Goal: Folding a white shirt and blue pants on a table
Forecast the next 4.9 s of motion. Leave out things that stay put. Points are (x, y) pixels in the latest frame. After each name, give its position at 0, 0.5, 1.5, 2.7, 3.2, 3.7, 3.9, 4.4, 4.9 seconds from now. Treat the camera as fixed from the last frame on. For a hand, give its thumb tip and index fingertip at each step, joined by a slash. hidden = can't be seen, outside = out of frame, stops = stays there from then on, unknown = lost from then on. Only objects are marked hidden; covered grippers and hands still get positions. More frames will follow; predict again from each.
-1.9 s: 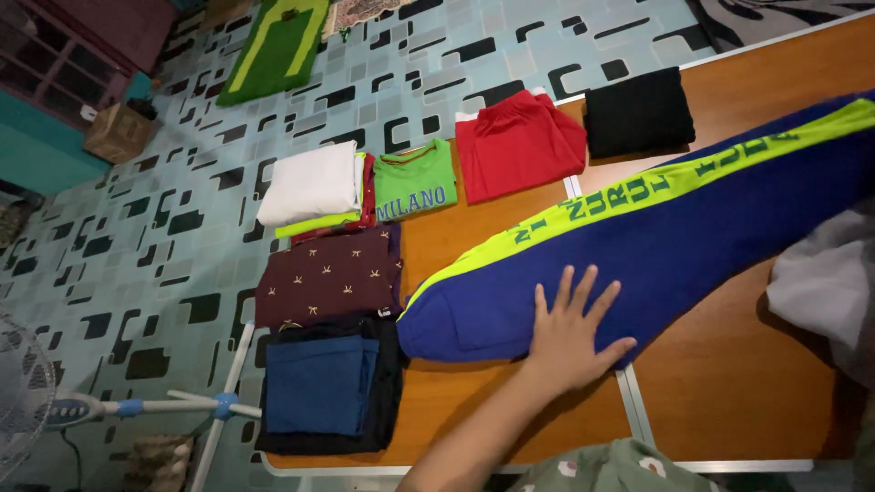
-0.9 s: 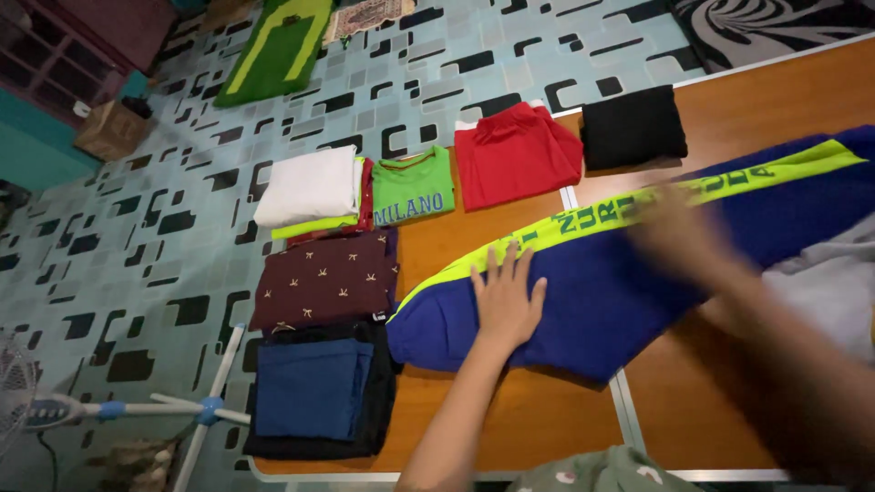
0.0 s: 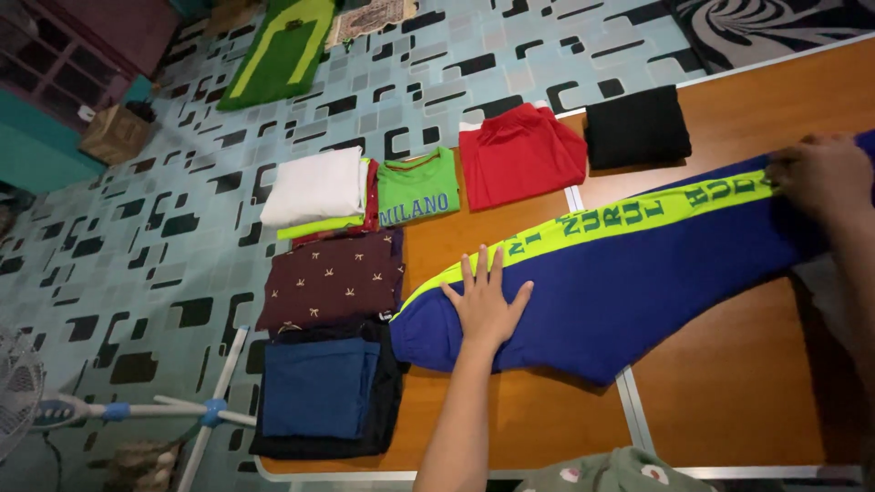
left hand: (530, 284)/(500, 248) (530, 286)/(499, 251) (522, 291)/(480, 256) (444, 319)/(419, 279) (550, 291)/(541, 260) (517, 276)/(486, 248) (519, 278)/(492, 245) (533, 284)/(513, 252) (518, 282)/(504, 252)
right hand: (768, 170)/(777, 157) (767, 174)/(769, 167) (680, 211)/(695, 175) (718, 201)/(747, 167) (547, 304)/(544, 259) (669, 206)/(684, 177) (578, 271)/(582, 223) (670, 204)/(688, 170) (571, 271)/(572, 236)

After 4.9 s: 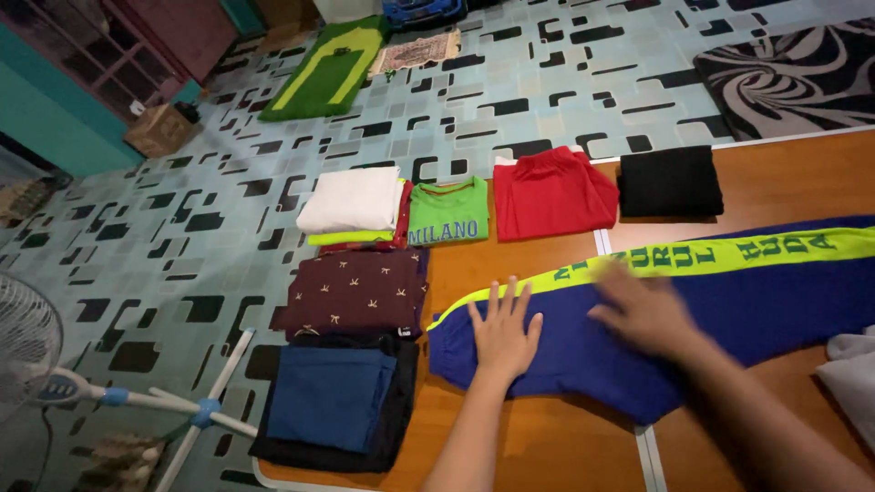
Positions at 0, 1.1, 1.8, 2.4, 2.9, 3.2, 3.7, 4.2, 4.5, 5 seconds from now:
left hand: (539, 315)/(527, 283) (523, 309)/(492, 279) (523, 312)/(497, 278) (586, 334)/(573, 295) (578, 336)/(562, 295) (517, 328)/(500, 295) (505, 331)/(498, 297) (522, 330)/(496, 295) (523, 334)/(496, 297) (505, 327)/(497, 296)
right hand: (591, 311)/(594, 277) (686, 268)/(712, 240) (738, 254)/(757, 225) (782, 260)/(796, 228) (606, 323)/(602, 280) (680, 273)/(707, 239) (567, 300)/(576, 267) (560, 336)/(553, 291) (691, 275)/(703, 241) (537, 351)/(535, 299)

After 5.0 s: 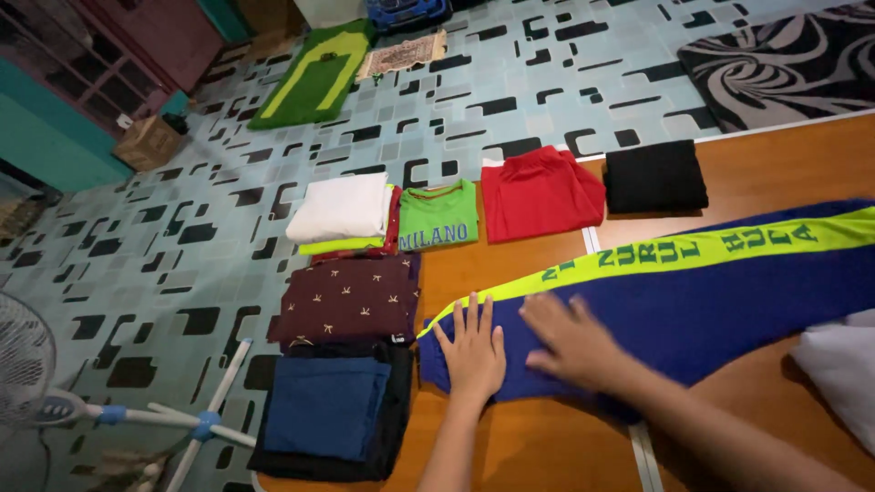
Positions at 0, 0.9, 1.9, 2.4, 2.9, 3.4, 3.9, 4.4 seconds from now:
left hand: (498, 329)/(490, 299) (512, 336)/(492, 301) (604, 326)/(579, 287) (595, 326)/(575, 285) (563, 316)/(548, 281) (566, 315)/(547, 280) (564, 316)/(546, 280) (491, 324)/(475, 294)
right hand: (531, 352)/(527, 300) (570, 327)/(561, 284) (775, 246)/(803, 221) (659, 283)/(666, 250) (588, 303)/(602, 259) (760, 246)/(789, 219) (644, 298)/(647, 258) (636, 285)/(666, 256)

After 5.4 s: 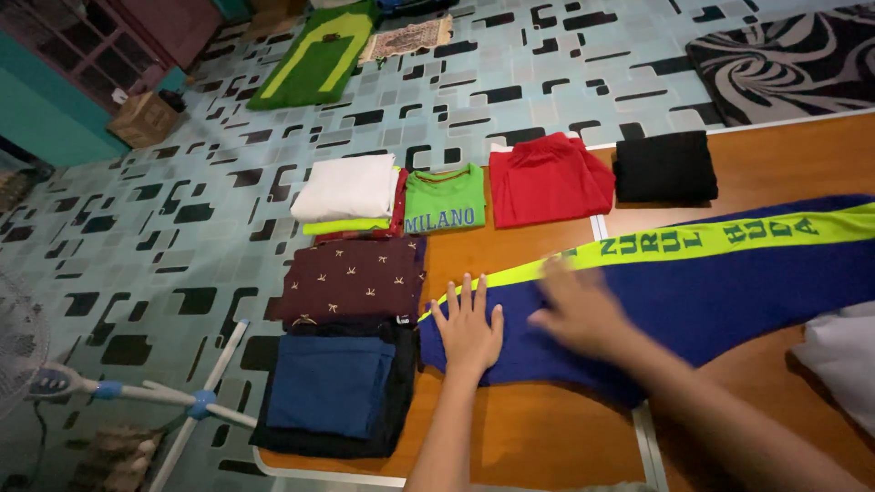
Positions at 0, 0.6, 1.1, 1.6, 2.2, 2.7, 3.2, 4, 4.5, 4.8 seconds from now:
blue pants with neon yellow stripe: (649, 295) (649, 295) (649, 295) (692, 293) (668, 291) (665, 288) (655, 288) (581, 307) (563, 313) (572, 330)
left hand: (499, 309)/(484, 277) (497, 312)/(481, 280) (500, 311)/(481, 279) (605, 335)/(592, 290) (609, 331)/(594, 288) (609, 329)/(595, 286) (605, 328)/(591, 288) (512, 291)/(490, 269) (495, 320)/(459, 287) (483, 301)/(477, 292)
right hand: (536, 315)/(542, 269) (704, 262)/(711, 228) (841, 249)/(864, 240) unknown

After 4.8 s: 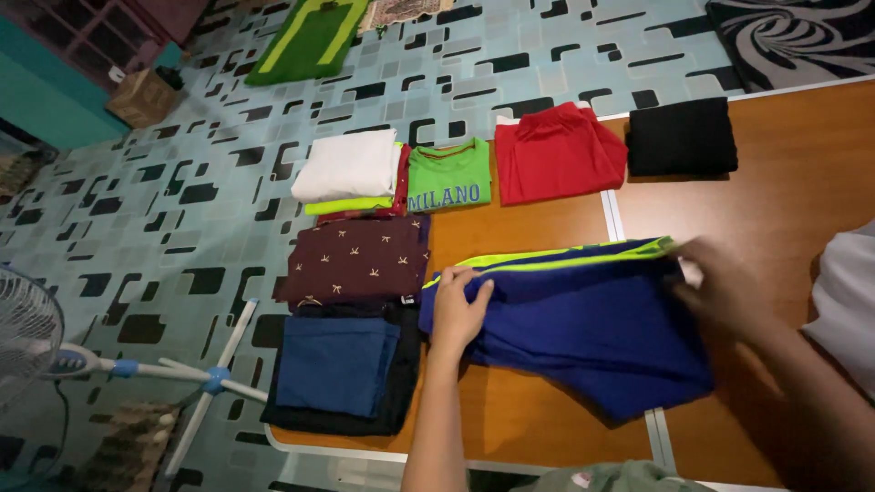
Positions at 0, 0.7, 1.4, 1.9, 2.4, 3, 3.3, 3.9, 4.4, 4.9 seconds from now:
blue pants with neon yellow stripe: (581, 317) (583, 315) (576, 312) (614, 289) (609, 289) (606, 294) (615, 288) (618, 285) (603, 304) (597, 317)
left hand: (489, 282)/(482, 273) (481, 271)/(477, 271) (460, 270)/(458, 280) (507, 262)/(500, 262) (493, 275)/(486, 260) (584, 313)/(541, 261) (582, 319)/(540, 261) (581, 315)/(538, 257) (575, 312)/(542, 256) (602, 309)/(577, 265)
right hand: (669, 283)/(661, 249) (672, 243)/(668, 239) (623, 248)/(631, 217) (641, 269)/(644, 222) (651, 263)/(654, 226) (640, 253)/(650, 217) (560, 288)/(556, 252) (557, 284)/(552, 246) (665, 253)/(663, 220) (704, 267)/(706, 270)

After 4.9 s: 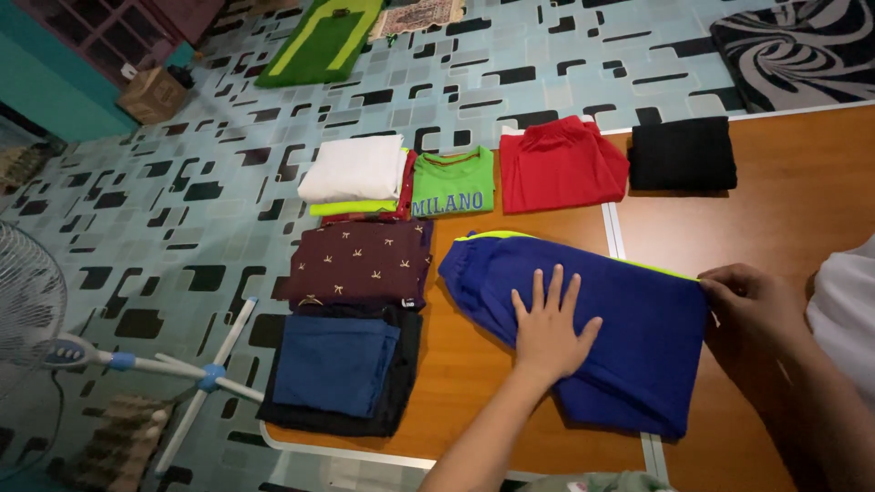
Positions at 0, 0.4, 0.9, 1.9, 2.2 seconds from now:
left hand: (599, 317)/(576, 274) (598, 321)/(575, 274) (602, 321)/(576, 277) (544, 294)/(537, 261) (541, 295)/(535, 262)
right hand: (700, 280)/(702, 283) (710, 271)/(708, 280) (684, 266)/(686, 260) (592, 276)/(613, 237) (582, 291)/(584, 255)

